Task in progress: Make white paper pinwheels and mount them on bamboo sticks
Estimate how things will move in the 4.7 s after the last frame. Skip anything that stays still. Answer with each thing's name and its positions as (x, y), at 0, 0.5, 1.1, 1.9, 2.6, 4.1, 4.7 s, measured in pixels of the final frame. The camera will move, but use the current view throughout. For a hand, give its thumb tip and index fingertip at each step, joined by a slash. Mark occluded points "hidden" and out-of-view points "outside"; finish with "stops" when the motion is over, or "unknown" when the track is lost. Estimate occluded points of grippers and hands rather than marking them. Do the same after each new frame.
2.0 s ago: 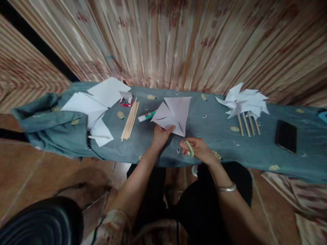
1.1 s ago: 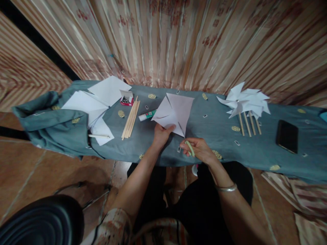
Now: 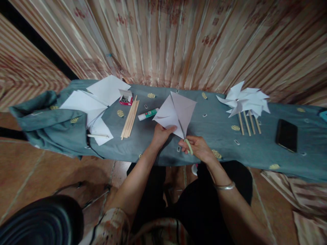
white paper square with diagonal cuts: (176, 114) (178, 114) (177, 114) (178, 114) (177, 118) (175, 122) (175, 122)
green-handled scissors: (186, 141) (187, 141) (186, 140) (186, 139) (205, 147) (208, 133) (214, 135)
green and white glue stick: (148, 114) (148, 114) (148, 114) (148, 114) (148, 114) (144, 111) (202, 142)
white glue stick cap: (141, 117) (141, 117) (141, 117) (141, 117) (141, 117) (136, 114) (182, 143)
left hand: (177, 127)/(174, 121) (178, 128)/(175, 123) (178, 128)/(175, 123) (178, 128)/(174, 123) (177, 127)/(170, 117) (140, 115)/(140, 110) (193, 148)/(193, 140)
right hand: (177, 145)/(183, 147) (177, 143)/(182, 146) (177, 142)/(182, 146) (176, 141)/(182, 147) (197, 149)/(202, 149) (209, 138)/(210, 135) (195, 139)/(190, 139)

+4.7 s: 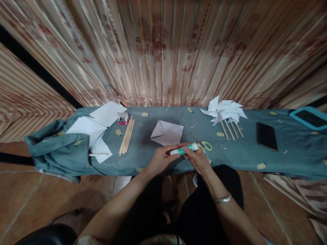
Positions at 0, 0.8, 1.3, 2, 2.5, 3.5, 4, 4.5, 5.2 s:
green and white glue stick: (185, 149) (188, 139) (179, 124) (178, 123) (174, 127) (171, 128) (175, 127) (173, 128) (172, 127)
white glue stick cap: (173, 152) (152, 136) (143, 129) stops
left hand: (182, 156)/(183, 149) (153, 128)/(154, 116) (170, 150)/(170, 139) (171, 150)/(172, 141) stops
right hand: (182, 147)/(180, 148) (188, 136)/(185, 139) (177, 121)/(177, 125) (175, 124)/(177, 125) (171, 128)/(174, 130) (168, 129)/(170, 131) (171, 129)/(174, 130) (170, 130)/(172, 132) (168, 131)/(171, 130)

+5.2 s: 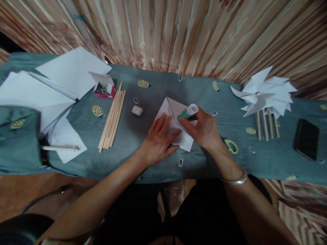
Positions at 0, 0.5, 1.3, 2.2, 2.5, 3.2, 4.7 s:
green and white glue stick: (188, 113) (189, 114) (187, 117) (187, 111) (224, 107) (192, 120) (170, 140)
white glue stick cap: (137, 110) (137, 110) (137, 110) (137, 110) (137, 110) (141, 115) (154, 146)
left hand: (179, 148)/(180, 133) (179, 148)/(180, 133) (179, 148)/(181, 132) (179, 148)/(181, 133) (178, 147)/(181, 131) (142, 120)/(145, 112) (161, 152)/(161, 140)
right hand: (180, 118)/(183, 117) (182, 120)/(186, 119) (180, 124)/(183, 122) (179, 117)/(184, 115) (219, 105)/(217, 108) (196, 113)/(195, 118) (179, 142)/(174, 136)

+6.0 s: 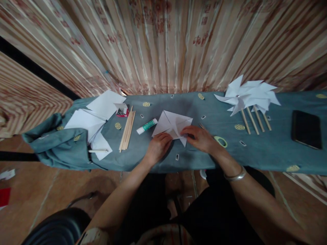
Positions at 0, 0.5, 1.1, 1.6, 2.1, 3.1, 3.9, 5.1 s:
white paper square with diagonal cuts: (173, 126) (173, 129) (173, 129) (173, 129) (172, 129) (172, 129) (174, 129) (178, 134)
left hand: (172, 141)/(174, 141) (172, 143)/(175, 138) (172, 145)/(177, 140) (173, 144)/(176, 141) (172, 144)/(176, 141) (173, 144)/(176, 141) (171, 145)/(174, 142) (178, 152)/(180, 148)
right hand: (187, 137)/(179, 136) (179, 136)/(179, 139) (178, 136)/(178, 139) (177, 136)/(176, 139) (177, 136)/(175, 138) (175, 136)/(170, 134) (187, 121)/(185, 116) (200, 143)/(192, 139)

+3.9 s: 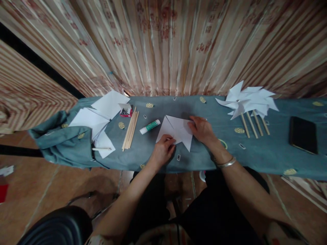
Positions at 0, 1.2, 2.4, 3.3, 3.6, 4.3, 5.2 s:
white paper square with diagonal cuts: (177, 131) (180, 135) (181, 136) (181, 136) (180, 136) (180, 137) (181, 142)
left hand: (173, 145)/(176, 142) (180, 153)/(182, 149) (183, 156)/(186, 151) (183, 156)/(187, 152) (183, 156)/(186, 152) (181, 157)/(186, 153) (175, 156)/(181, 150)
right hand: (189, 123)/(188, 119) (202, 145)/(194, 141) (186, 143)/(186, 145) (185, 143)/(183, 141) (186, 143)/(180, 142) (192, 139)/(182, 132) (200, 148)/(197, 150)

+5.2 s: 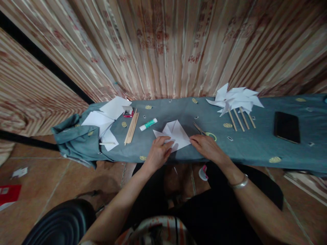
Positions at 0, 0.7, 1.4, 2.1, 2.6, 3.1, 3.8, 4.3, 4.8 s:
left hand: (169, 148)/(174, 142) (176, 151)/(180, 150) (175, 154)/(178, 152) stops
right hand: (191, 140)/(189, 143) (198, 139)/(190, 136) (185, 149)/(181, 150) (181, 144)/(181, 146) (180, 144)/(180, 144) (180, 145)/(180, 144) (180, 145)/(177, 142) stops

